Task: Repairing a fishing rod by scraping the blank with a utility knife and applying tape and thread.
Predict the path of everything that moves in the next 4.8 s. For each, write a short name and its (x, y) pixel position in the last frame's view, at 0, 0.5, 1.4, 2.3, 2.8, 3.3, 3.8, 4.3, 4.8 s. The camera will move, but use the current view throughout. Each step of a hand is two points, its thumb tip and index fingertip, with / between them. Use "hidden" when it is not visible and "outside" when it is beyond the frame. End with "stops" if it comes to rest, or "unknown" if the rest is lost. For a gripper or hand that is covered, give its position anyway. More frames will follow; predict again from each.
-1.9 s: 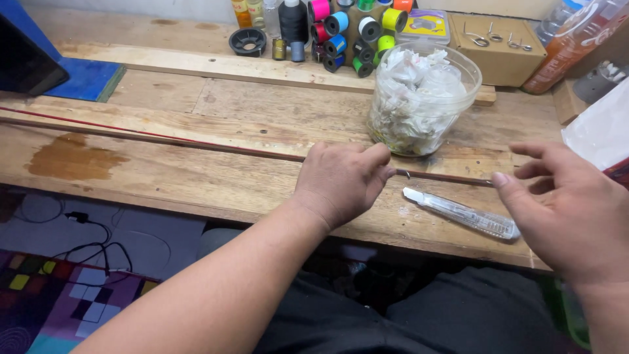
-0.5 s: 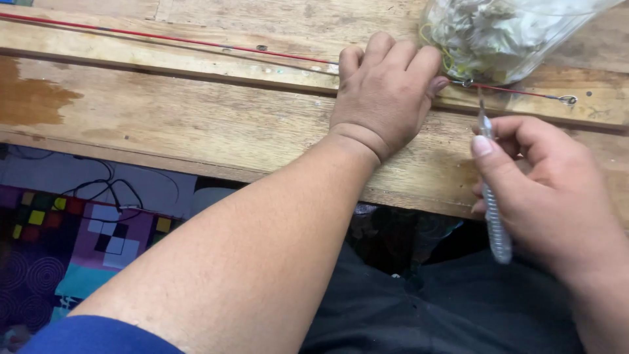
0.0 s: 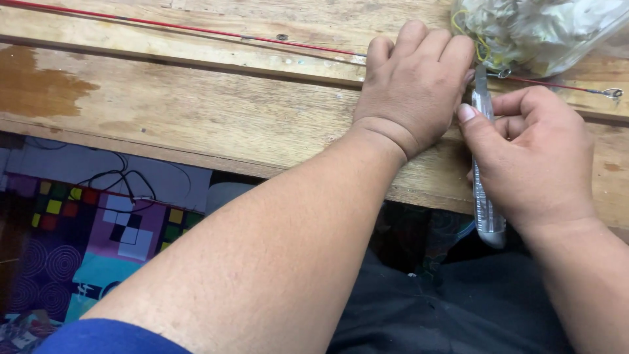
left hand: (468, 69)/(458, 56) (468, 72)/(460, 56) (465, 80)/(458, 63) (458, 84)/(457, 65) (472, 71)/(458, 61) (473, 72)/(458, 64) (460, 79)/(455, 63) stops
right hand: (470, 116)/(486, 121) (472, 114)/(486, 125) (472, 99)/(489, 118) (472, 98)/(481, 119) (476, 101)/(487, 120) (471, 97)/(490, 117) (476, 103)/(486, 120) (476, 96)/(486, 118) (474, 102)/(482, 121)

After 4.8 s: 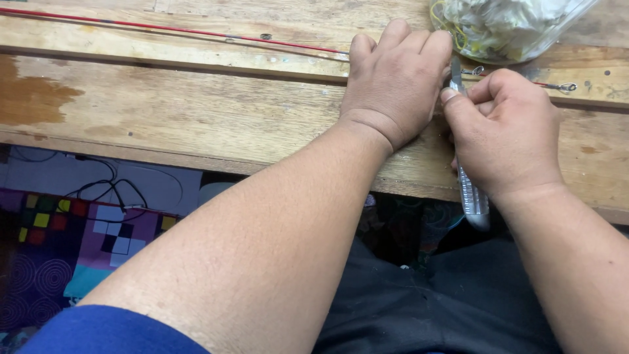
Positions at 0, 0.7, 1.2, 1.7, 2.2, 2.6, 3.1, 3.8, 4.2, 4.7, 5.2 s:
right hand: (455, 96)/(463, 113) (455, 94)/(463, 115) (456, 94)/(467, 115) (458, 100)/(474, 118) (459, 100)/(472, 115) (460, 98)/(472, 115) (479, 93)/(472, 108) (490, 94)/(463, 114) (480, 91)/(454, 116) (477, 90)/(455, 114) (481, 93)/(454, 116)

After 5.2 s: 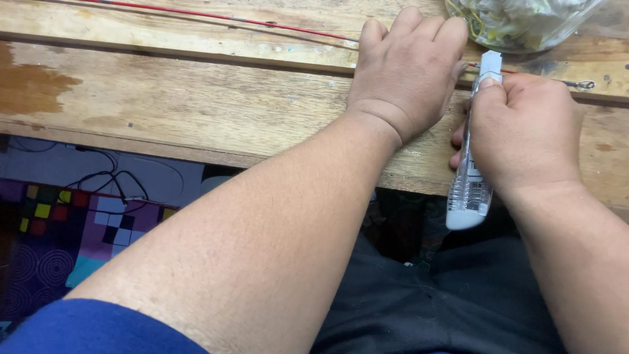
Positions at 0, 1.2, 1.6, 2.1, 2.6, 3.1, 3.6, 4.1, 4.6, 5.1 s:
clear utility knife: (473, 144) (475, 145) (474, 145) (489, 147) (486, 152) (478, 148) (480, 151) (482, 148) (481, 146) (478, 152)
right hand: (494, 85)/(465, 108) (495, 86)/(468, 113) (490, 83)/(463, 108) (483, 95)/(473, 122) (476, 92)/(469, 136) (469, 82)/(476, 134) (474, 90)/(476, 141) (475, 87)/(479, 136) (477, 83)/(483, 135) (478, 90)/(482, 145)

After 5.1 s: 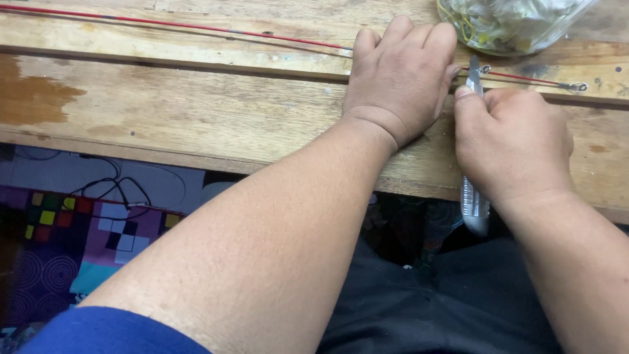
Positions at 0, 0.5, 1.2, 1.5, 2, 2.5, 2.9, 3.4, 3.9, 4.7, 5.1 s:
right hand: (472, 94)/(477, 147) (467, 97)/(474, 144) (476, 92)/(475, 145) (473, 90)/(476, 139) (470, 87)/(471, 141) (471, 98)/(469, 144) (490, 102)/(459, 120) (492, 96)/(468, 91) (488, 85)/(459, 96) (495, 84)/(467, 103) (491, 113)/(465, 112)

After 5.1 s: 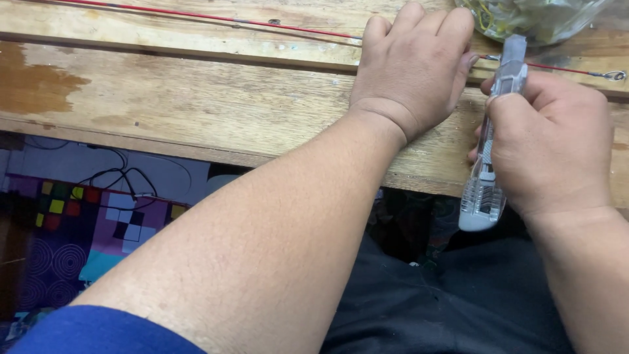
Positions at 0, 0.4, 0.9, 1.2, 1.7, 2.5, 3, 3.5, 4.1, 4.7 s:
clear utility knife: (491, 140) (489, 141) (477, 137) (477, 144) (478, 151) (490, 145) (488, 147) (489, 146) (489, 148) (518, 156)
left hand: (465, 48)/(458, 33) (469, 48)/(461, 32) (465, 50)/(459, 37) (455, 62)/(460, 36) (462, 49)/(454, 38) (462, 48)/(457, 34) (464, 48)/(455, 35) (456, 51)/(451, 37) (462, 49)/(456, 34) (469, 48)/(460, 35)
right hand: (506, 104)/(478, 104) (506, 87)/(486, 87) (499, 88)/(476, 105) (480, 78)/(470, 127) (491, 73)/(465, 117) (492, 69)/(473, 111) (491, 69)/(471, 114) (489, 74)/(472, 111) (496, 72)/(473, 115) (493, 122)/(507, 123)

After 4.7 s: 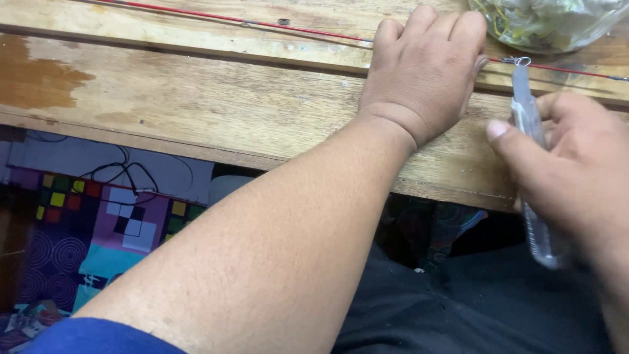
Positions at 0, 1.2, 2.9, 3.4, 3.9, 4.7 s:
red fishing rod: (300, 29) (298, 29) (294, 28) (295, 27) (296, 20) (293, 17)
clear utility knife: (533, 167) (541, 141) (541, 141) (541, 141) (541, 141) (593, 111)
left hand: (479, 52)/(470, 39) (475, 50)/(469, 33) (471, 44)/(467, 32) (468, 45)/(463, 40) (477, 37)/(465, 37) (478, 35)/(462, 29)
right hand: (502, 127)/(517, 128) (528, 64)/(541, 54) unknown

